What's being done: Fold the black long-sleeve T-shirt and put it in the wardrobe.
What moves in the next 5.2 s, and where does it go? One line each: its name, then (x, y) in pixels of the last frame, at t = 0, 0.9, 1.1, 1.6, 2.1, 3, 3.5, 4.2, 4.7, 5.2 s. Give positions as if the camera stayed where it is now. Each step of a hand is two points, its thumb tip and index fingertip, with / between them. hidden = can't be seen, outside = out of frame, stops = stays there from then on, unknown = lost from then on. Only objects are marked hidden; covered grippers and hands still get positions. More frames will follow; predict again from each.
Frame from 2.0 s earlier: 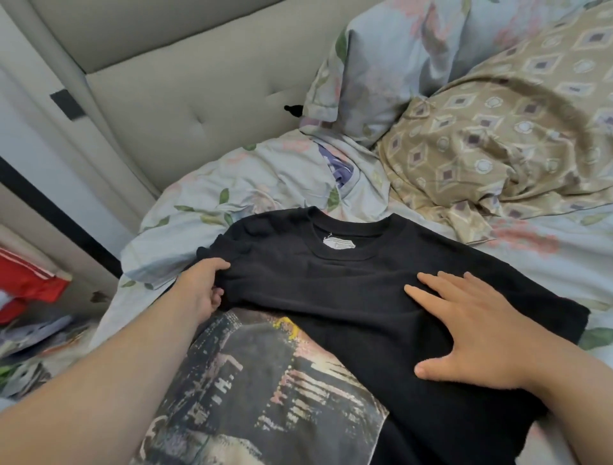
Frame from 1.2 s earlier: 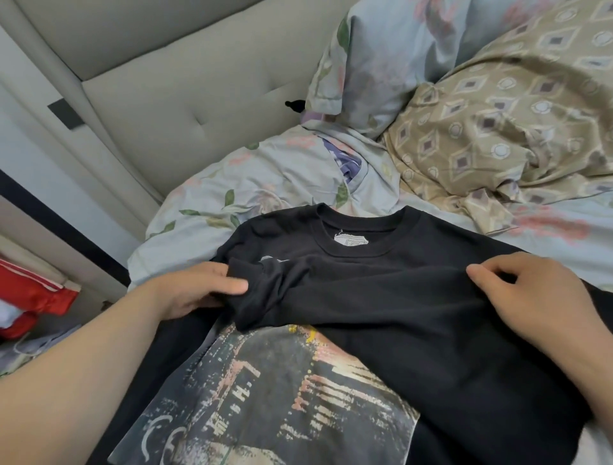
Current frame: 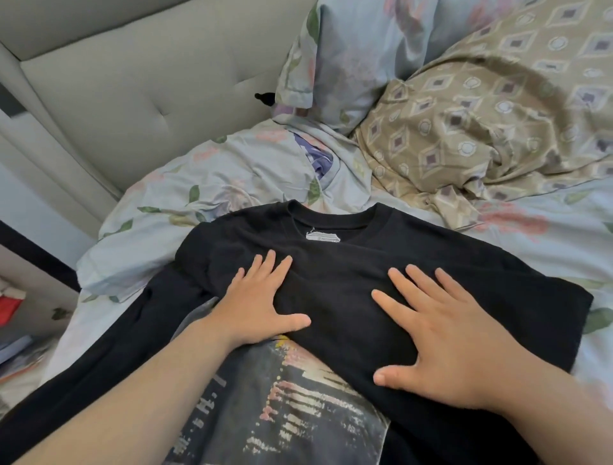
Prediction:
black long-sleeve T-shirt: (316, 350) (313, 363) (296, 373) (248, 383) (184, 415) outside (196, 367) (259, 353) (242, 363) (244, 359)
left hand: (308, 318)/(290, 255) (326, 332)/(292, 278) (325, 330)/(292, 278) (220, 347)/(228, 313) outside outside (155, 285)/(186, 298) (184, 320)/(168, 289) (188, 315)/(157, 290) (180, 314)/(151, 290)
right hand: (372, 373)/(371, 277) (369, 362)/(380, 270) (367, 363)/(377, 274) (356, 345)/(373, 274) outside/(45, 428) outside (128, 291)/(111, 250) (358, 274)/(349, 270) (188, 254)/(205, 246) (214, 216)/(220, 220)

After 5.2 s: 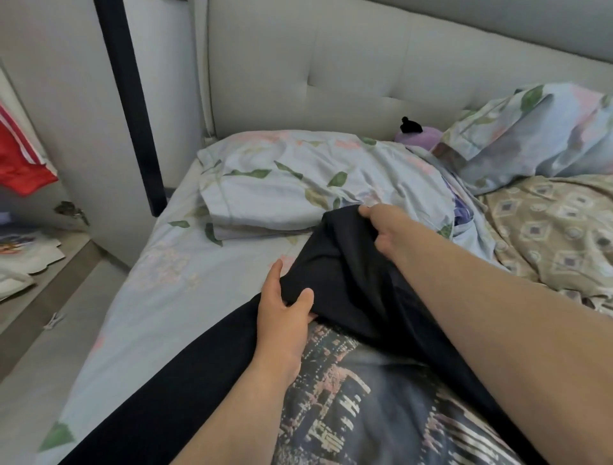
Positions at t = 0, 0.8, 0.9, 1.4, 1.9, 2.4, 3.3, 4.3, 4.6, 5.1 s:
black long-sleeve T-shirt: (350, 364) (362, 370) (362, 368) (381, 392) (402, 412) (465, 423) (531, 441) (502, 427) (508, 423) (512, 429)
left hand: (308, 292)/(286, 254) (318, 300)/(290, 259) (315, 301)/(291, 260) (321, 298)/(296, 258) (450, 372)/(413, 332) (455, 386)/(435, 371) (453, 344)/(470, 352) (457, 326)/(463, 326) (511, 371)/(502, 361) (476, 338)/(464, 331)
right hand: (354, 210)/(351, 215) (400, 263)/(417, 281) (414, 258)/(412, 268) (521, 416)/(507, 378) (546, 450)/(526, 387) outside/(591, 432) outside outside outside outside

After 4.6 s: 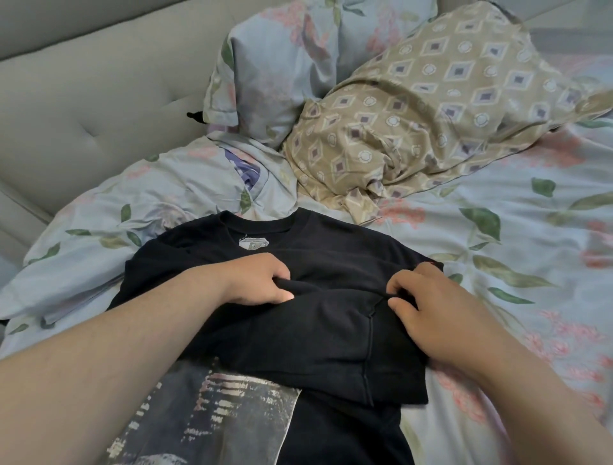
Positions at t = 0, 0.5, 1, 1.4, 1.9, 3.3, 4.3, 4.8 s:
black long-sleeve T-shirt: (263, 350) (265, 353) (258, 351) (233, 369) (199, 393) outside hidden hidden
left hand: (292, 297)/(272, 296) (263, 285)/(248, 286) (256, 248)/(241, 231) (308, 317)/(289, 268) (301, 338)/(273, 295) outside outside unknown
right hand: (388, 292)/(383, 297) (376, 321)/(398, 311) (393, 277)/(402, 284) (377, 287)/(404, 270) (379, 292)/(403, 276) unknown

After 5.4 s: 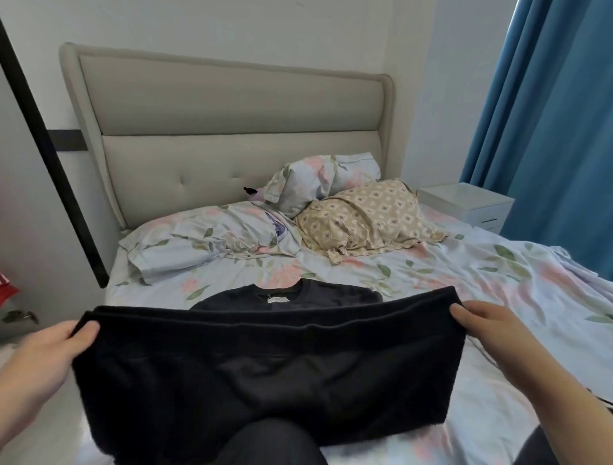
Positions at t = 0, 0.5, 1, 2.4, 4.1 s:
black long-sleeve T-shirt: (268, 364) (279, 340) (279, 338) (279, 346) (266, 331)
left hand: (93, 321)/(103, 334) (156, 285)/(163, 296) (181, 285)/(186, 294) (251, 371)/(234, 333) (101, 250)/(136, 277)
right hand: (449, 306)/(443, 320) (399, 275)/(394, 283) (370, 269)/(368, 280) (325, 357)/(337, 326) (401, 244)/(399, 244)

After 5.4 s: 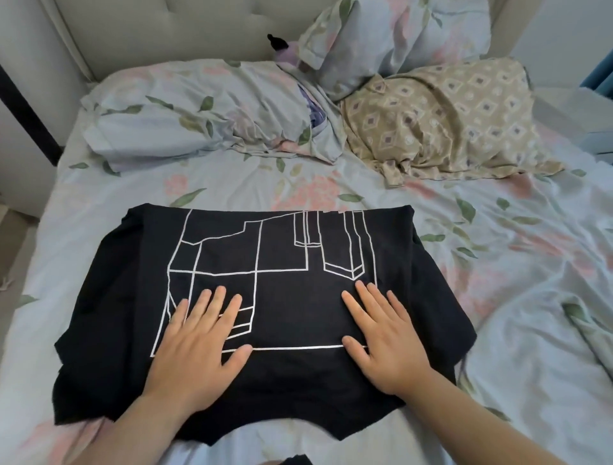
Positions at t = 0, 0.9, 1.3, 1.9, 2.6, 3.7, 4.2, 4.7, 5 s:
black long-sleeve T-shirt: (268, 316) (259, 315) (277, 308) (280, 303) (195, 319) (163, 326) (162, 328) (162, 324) (169, 318)
left hand: (244, 345)/(231, 302) (242, 334)/(228, 288) (453, 282)/(414, 256) (404, 268)/(387, 245) (176, 233)/(169, 233) (91, 346)/(44, 305) (160, 371)/(120, 286) (162, 347)/(138, 280) (167, 345)/(137, 279)
right hand: (345, 335)/(346, 294) (416, 342)/(413, 362) (419, 355)/(415, 374) (418, 361)/(413, 382) (147, 359)/(173, 369) (158, 339)/(208, 276) (185, 335)/(210, 272) (189, 269)/(197, 229) (187, 271)/(207, 233)

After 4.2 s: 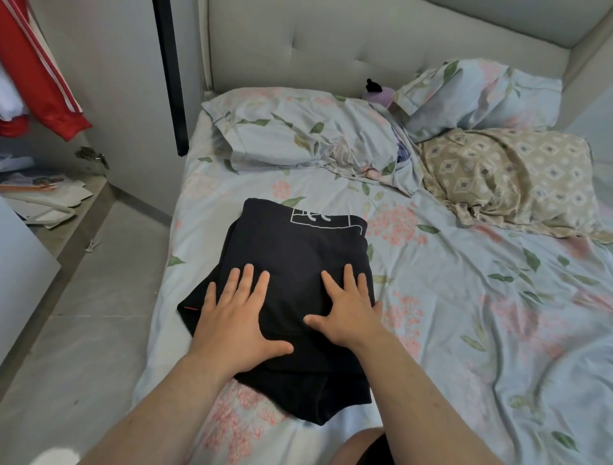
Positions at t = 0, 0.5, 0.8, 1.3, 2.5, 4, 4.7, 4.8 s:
black long-sleeve T-shirt: (287, 307) (291, 303) (289, 300) (289, 302) (290, 302) (249, 365) (187, 276) (183, 265)
left hand: (293, 341)/(261, 265) (298, 321)/(276, 263) (300, 320)/(276, 262) (296, 313)/(274, 263) (272, 267)/(226, 259) (178, 367)/(166, 315) (137, 264)/(128, 237) (136, 254)/(134, 233)
right hand: (302, 317)/(322, 268) (316, 262)/(323, 231) (303, 264)/(314, 236) (317, 258)/(334, 239) (325, 282)/(351, 263) (321, 312)/(318, 277) (240, 243)/(243, 230) (239, 234)/(237, 225)

